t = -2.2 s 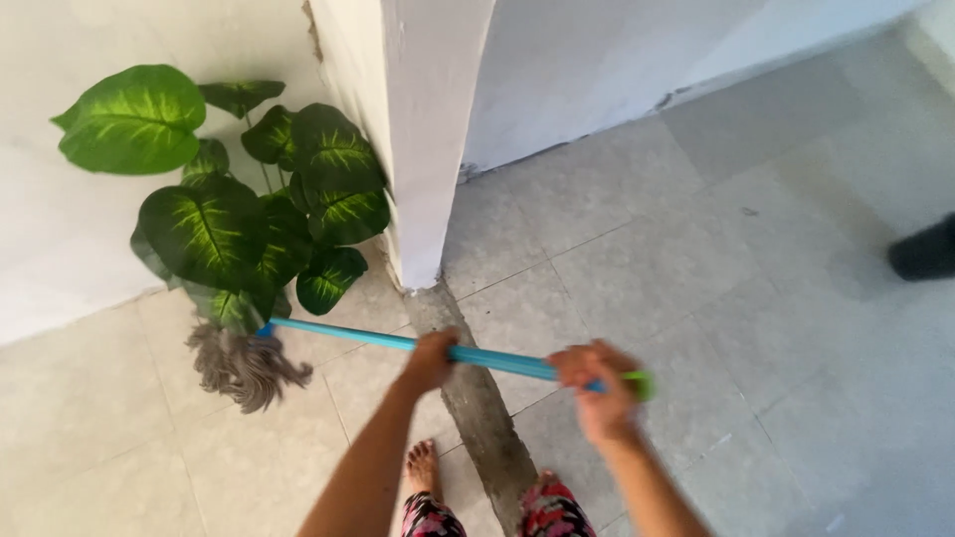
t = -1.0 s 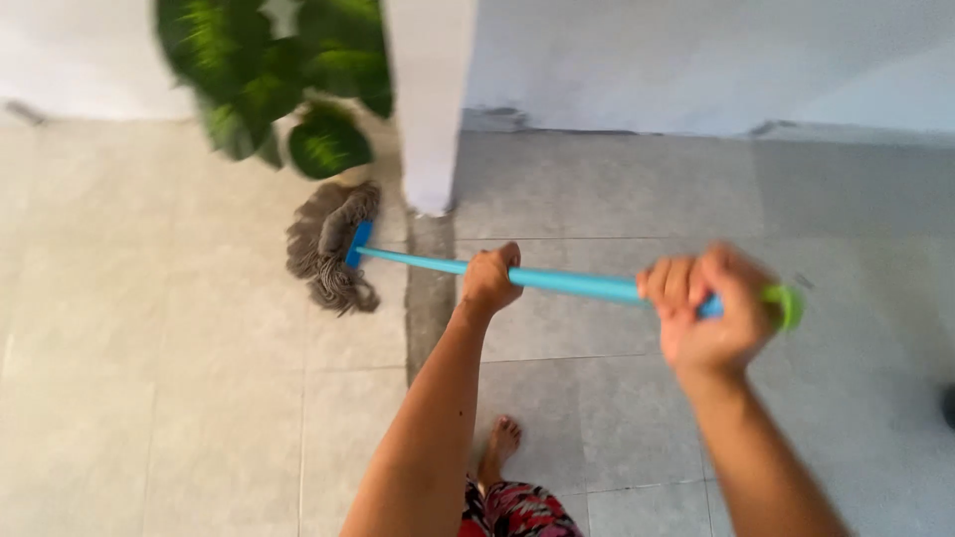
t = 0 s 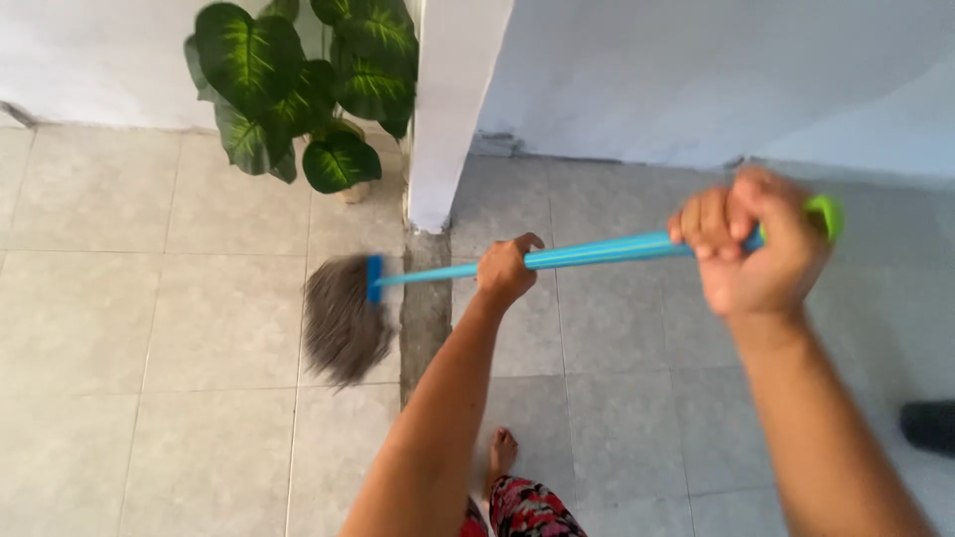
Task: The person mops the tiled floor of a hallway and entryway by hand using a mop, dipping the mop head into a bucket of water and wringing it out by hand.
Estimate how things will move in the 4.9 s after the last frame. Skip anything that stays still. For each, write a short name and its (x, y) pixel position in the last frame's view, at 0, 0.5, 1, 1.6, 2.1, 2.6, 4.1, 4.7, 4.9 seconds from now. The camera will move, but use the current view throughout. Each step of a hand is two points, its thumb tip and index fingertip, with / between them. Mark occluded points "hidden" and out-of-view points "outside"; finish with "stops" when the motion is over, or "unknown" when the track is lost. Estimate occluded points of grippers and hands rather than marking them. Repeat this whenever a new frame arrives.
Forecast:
string mop with blue handle: (463, 270) (366, 331) (471, 270) (394, 329) (403, 362) (530, 238) (515, 270) outside outside
left hand: (527, 258)/(539, 245) (436, 308)/(428, 302) (515, 259)/(527, 239) (431, 295)/(424, 280) (445, 322)/(437, 304) (571, 188)/(561, 198) (560, 214)/(557, 209) (421, 477)/(416, 480) (438, 407)/(423, 421)
right hand: (750, 195)/(748, 242) (583, 213)/(589, 248) (759, 173)/(759, 212) (574, 177)/(584, 215) (593, 215)/(604, 242) (860, 99)/(859, 148) (841, 58)/(836, 106) (490, 424)/(523, 437) (524, 361)/(566, 378)

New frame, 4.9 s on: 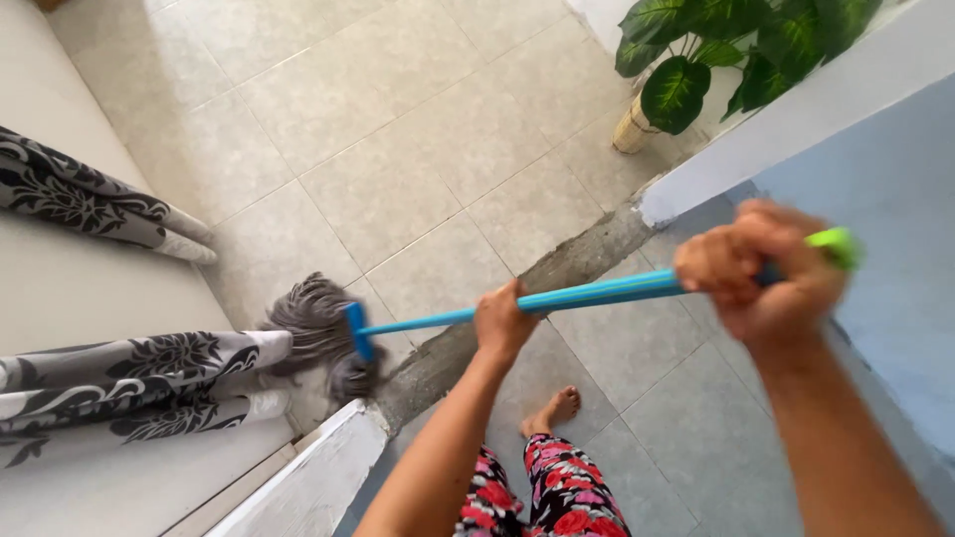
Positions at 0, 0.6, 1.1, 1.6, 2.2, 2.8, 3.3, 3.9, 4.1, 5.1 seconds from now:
string mop with blue handle: (460, 316) (421, 339) (643, 323) (862, 414) (879, 421) (914, 339) (890, 282) outside outside outside
left hand: (543, 304)/(523, 303) (472, 332)/(471, 325) (655, 328)/(647, 327) (820, 430)/(808, 431) (799, 462)/(810, 468) (818, 384)/(793, 378) (784, 307)/(783, 304) outside outside outside
right hand: (761, 224)/(767, 276) (647, 291)/(652, 322) outside outside outside outside outside outside outside outside

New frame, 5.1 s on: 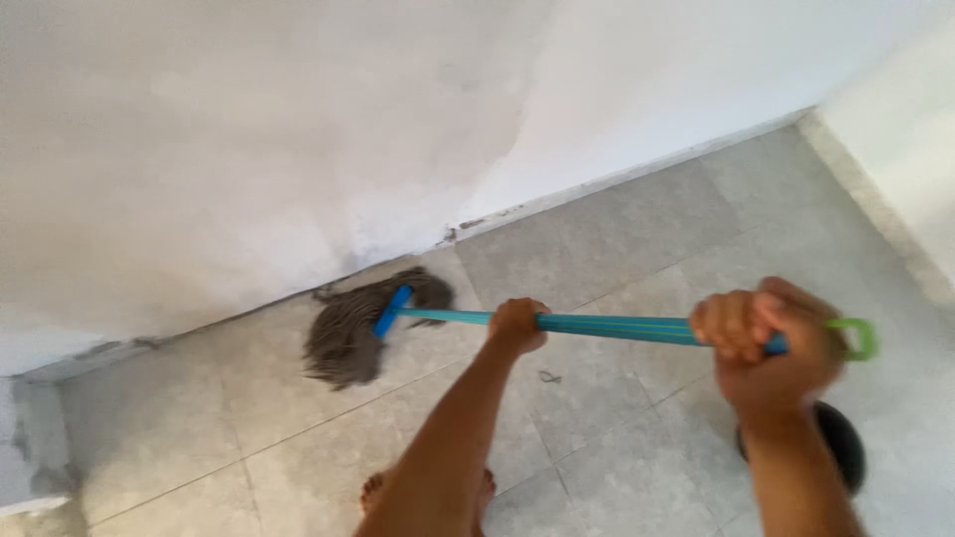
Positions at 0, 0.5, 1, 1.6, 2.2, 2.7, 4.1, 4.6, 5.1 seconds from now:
string mop with blue handle: (476, 318) (245, 378) (388, 343) (363, 359) (237, 437) (558, 368) outside outside outside
left hand: (534, 328)/(549, 318) (333, 375)/(326, 361) (466, 340)/(470, 339) (440, 350)/(442, 345) (316, 429)/(313, 418) (611, 367)/(617, 359) (496, 502)/(496, 497) (574, 475)/(570, 466) outside
right hand: (781, 290)/(772, 340) (385, 312)/(389, 330) (637, 255)/(642, 297) (591, 265)/(596, 302) (414, 384)/(427, 417) (925, 388)/(924, 441) outside outside outside

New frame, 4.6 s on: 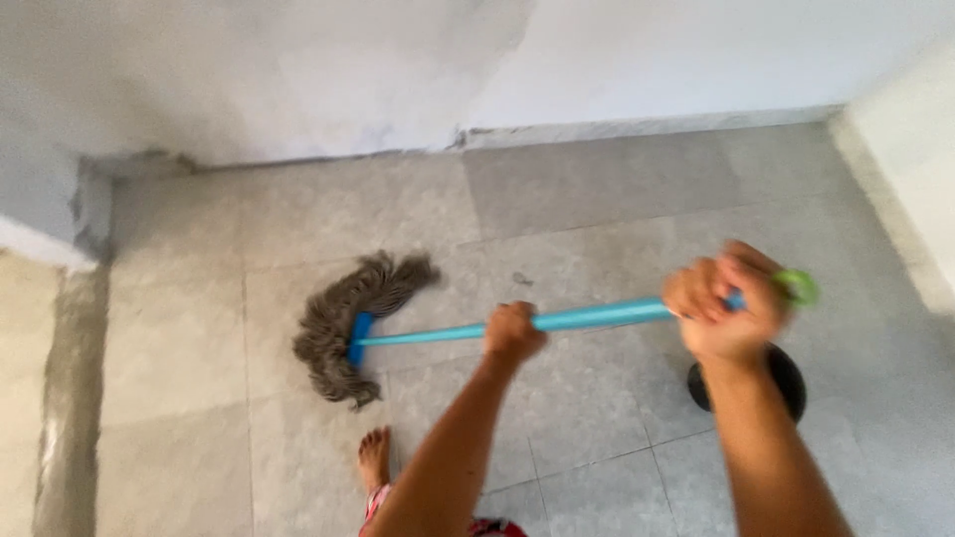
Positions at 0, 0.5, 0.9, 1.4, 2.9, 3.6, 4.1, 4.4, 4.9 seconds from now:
string mop with blue handle: (470, 331) (222, 499) (454, 376) (448, 395) outside outside outside outside outside
left hand: (532, 326)/(531, 320) (304, 465)/(298, 460) (522, 357)/(522, 344) (522, 367)/(522, 361) (489, 498)/(491, 487) (475, 508)/(486, 497) (448, 518)/(447, 505) outside/(375, 525) (673, 512)/(682, 504)
right hand: (736, 262)/(736, 296) (392, 432)/(407, 453) (728, 296)/(729, 324) (731, 325)/(727, 361) outside outside outside outside outside

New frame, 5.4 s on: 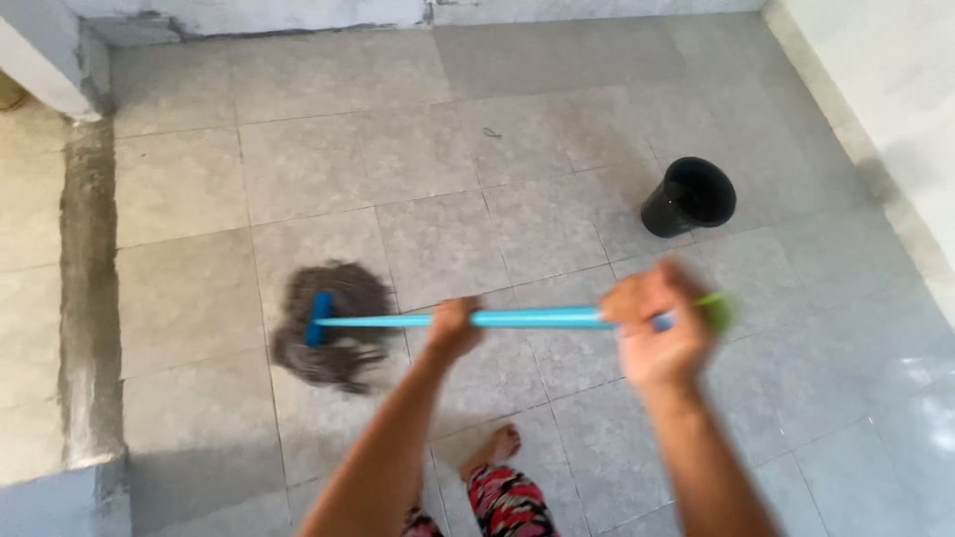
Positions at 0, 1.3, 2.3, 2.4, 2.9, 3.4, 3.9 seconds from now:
string mop with blue handle: (416, 321) (333, 315) (304, 425) (365, 397) (452, 390) (247, 486) (416, 429)
left hand: (475, 310)/(481, 304) (408, 307)/(418, 301) (362, 390)/(373, 381) (420, 366)/(426, 360) (497, 346)/(508, 331) (298, 446)/(296, 437) (461, 377)/(458, 377)
right hand: (669, 277)/(665, 314) (517, 264)/(516, 314) (457, 328)/(469, 361) (542, 309)/(552, 343) (667, 265)/(666, 306) (389, 403)/(403, 438) (589, 312)/(600, 350)

